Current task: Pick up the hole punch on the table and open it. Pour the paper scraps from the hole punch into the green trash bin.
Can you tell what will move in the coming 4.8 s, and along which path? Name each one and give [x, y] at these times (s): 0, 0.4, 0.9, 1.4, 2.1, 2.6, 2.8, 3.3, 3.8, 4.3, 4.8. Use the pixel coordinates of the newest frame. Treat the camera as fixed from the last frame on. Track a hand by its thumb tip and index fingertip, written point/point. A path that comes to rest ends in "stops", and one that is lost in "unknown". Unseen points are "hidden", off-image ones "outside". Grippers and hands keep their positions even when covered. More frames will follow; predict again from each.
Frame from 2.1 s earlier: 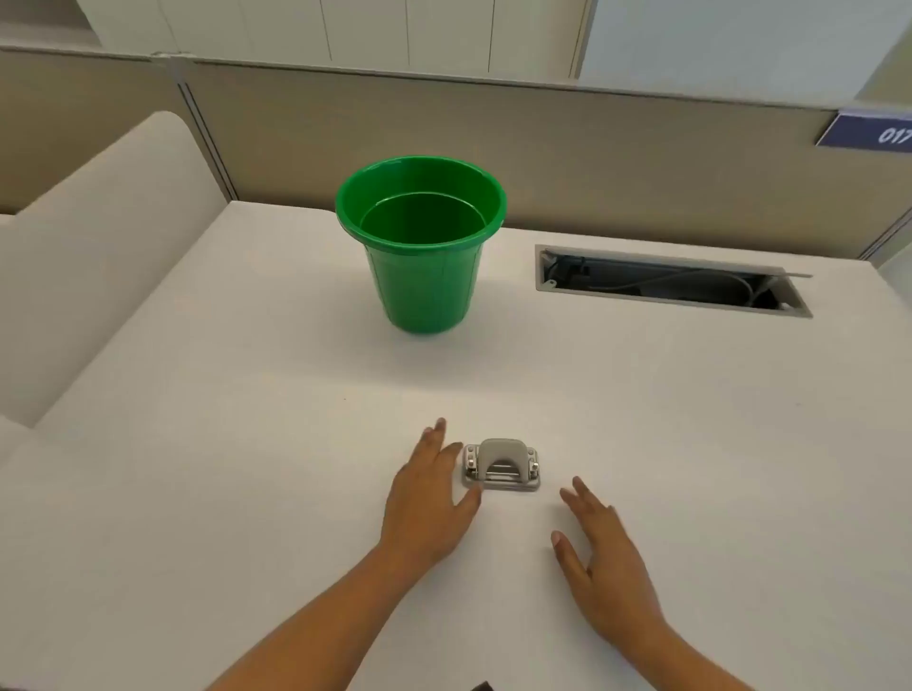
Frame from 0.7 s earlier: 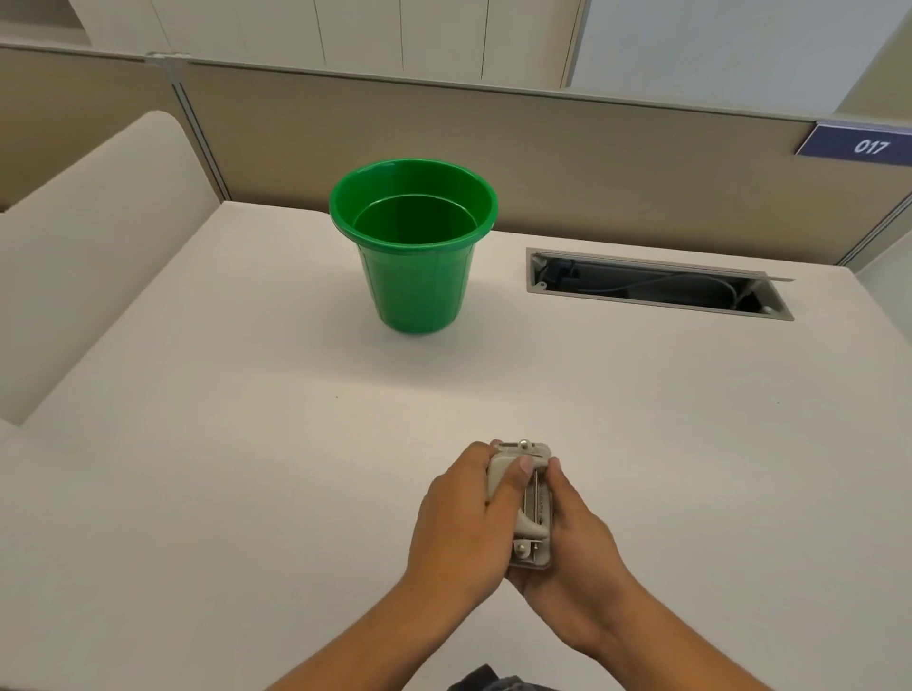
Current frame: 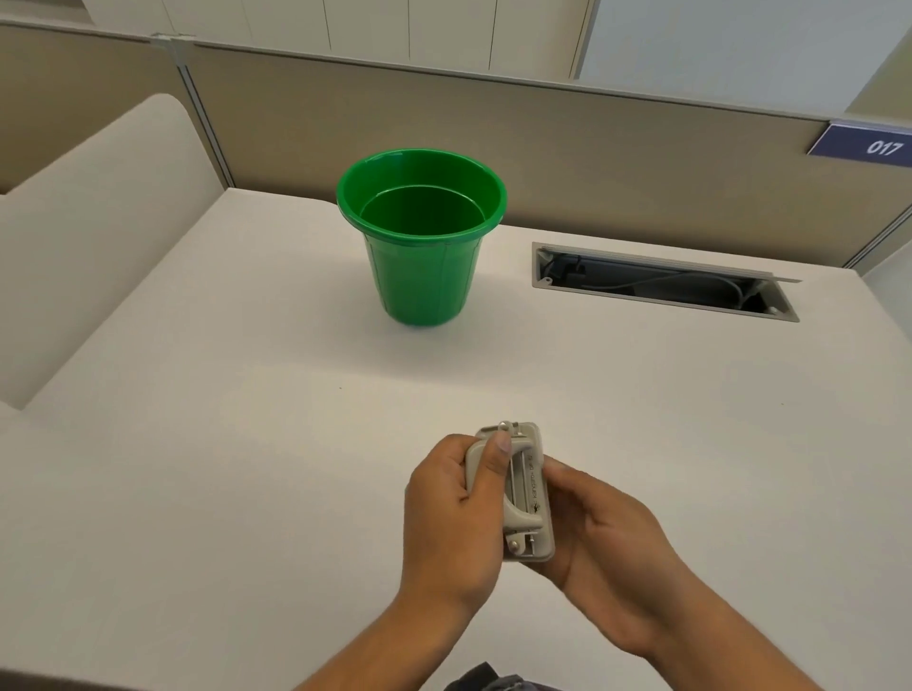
grey metal hole punch: [514, 492] [504, 473] [531, 462] [535, 453] [503, 442] [465, 432] [456, 429] [405, 375] [365, 308] [360, 320] [368, 328]
clear plastic hole punch tray: hidden hidden hidden hidden [559, 452] [555, 449] [543, 445] [517, 300] [439, 171] [450, 180] [429, 181]
pile of white paper scraps: hidden hidden hidden hidden [551, 444] [549, 442] [538, 439] [513, 296] [447, 196] hidden hidden
left hand: [505, 431]/[515, 460] [494, 412]/[503, 446] [517, 403]/[528, 436] [507, 382]/[529, 426] [469, 377]/[525, 399] [441, 383]/[492, 387] [433, 383]/[481, 388] [381, 342]/[413, 342] [337, 282]/[366, 277] [331, 296]/[359, 292] [338, 304]/[367, 302]
right hand: [538, 464]/[489, 452] [508, 531]/[473, 471] [553, 418]/[494, 415] [561, 404]/[512, 390] [575, 395]/[517, 385] [576, 394]/[516, 378] [565, 391]/[506, 377] [535, 257]/[483, 249] [432, 127]/[424, 150] [435, 137]/[432, 168] [408, 201]/[421, 154]

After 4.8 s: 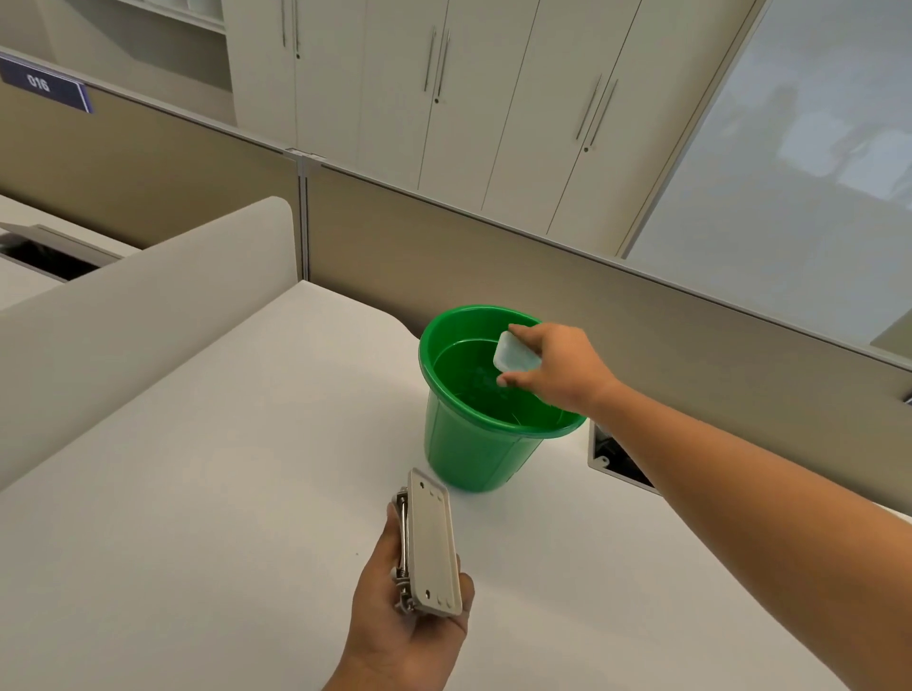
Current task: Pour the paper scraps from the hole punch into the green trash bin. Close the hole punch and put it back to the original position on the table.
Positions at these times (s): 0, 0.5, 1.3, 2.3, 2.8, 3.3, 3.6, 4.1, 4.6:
grey metal hole punch: [429, 546] [438, 544] outside outside outside outside outside outside outside
clear plastic hole punch tray: [519, 356] [558, 331] outside hidden hidden hidden hidden hidden hidden
left hand: [400, 499]/[439, 517] [414, 500]/[441, 513] outside outside outside outside outside outside outside
right hand: [494, 374]/[515, 325] [561, 311]/[561, 318] outside outside outside outside outside outside outside

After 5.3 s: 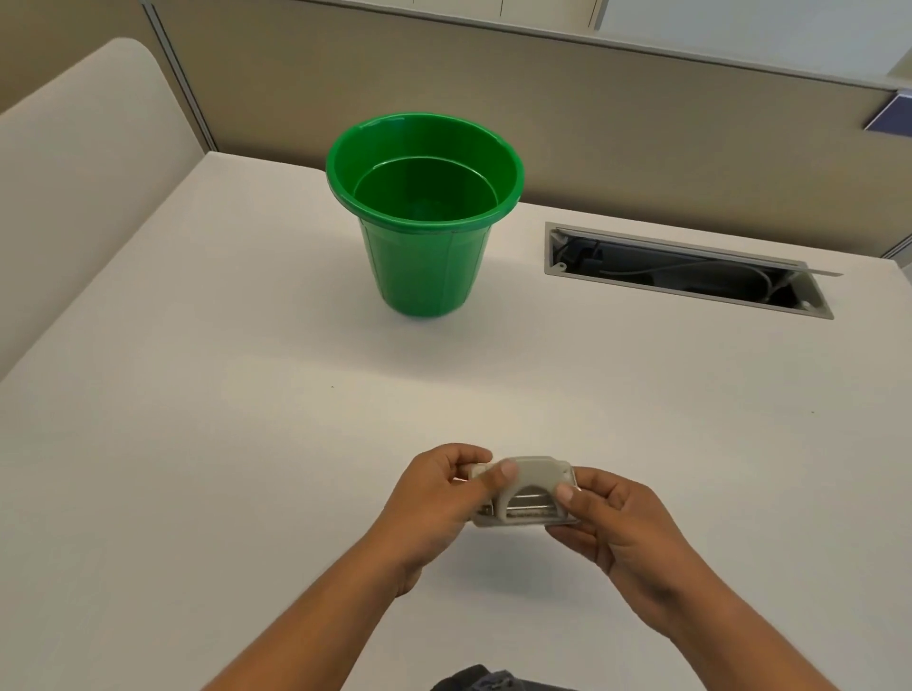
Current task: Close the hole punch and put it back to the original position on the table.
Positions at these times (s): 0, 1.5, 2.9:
grey metal hole punch: [524, 490] [519, 470] [515, 473]
left hand: [512, 458]/[502, 467] [512, 453]/[481, 451] [489, 488]/[478, 460]
right hand: [561, 489]/[541, 478] [543, 469]/[549, 461] [547, 484]/[550, 461]

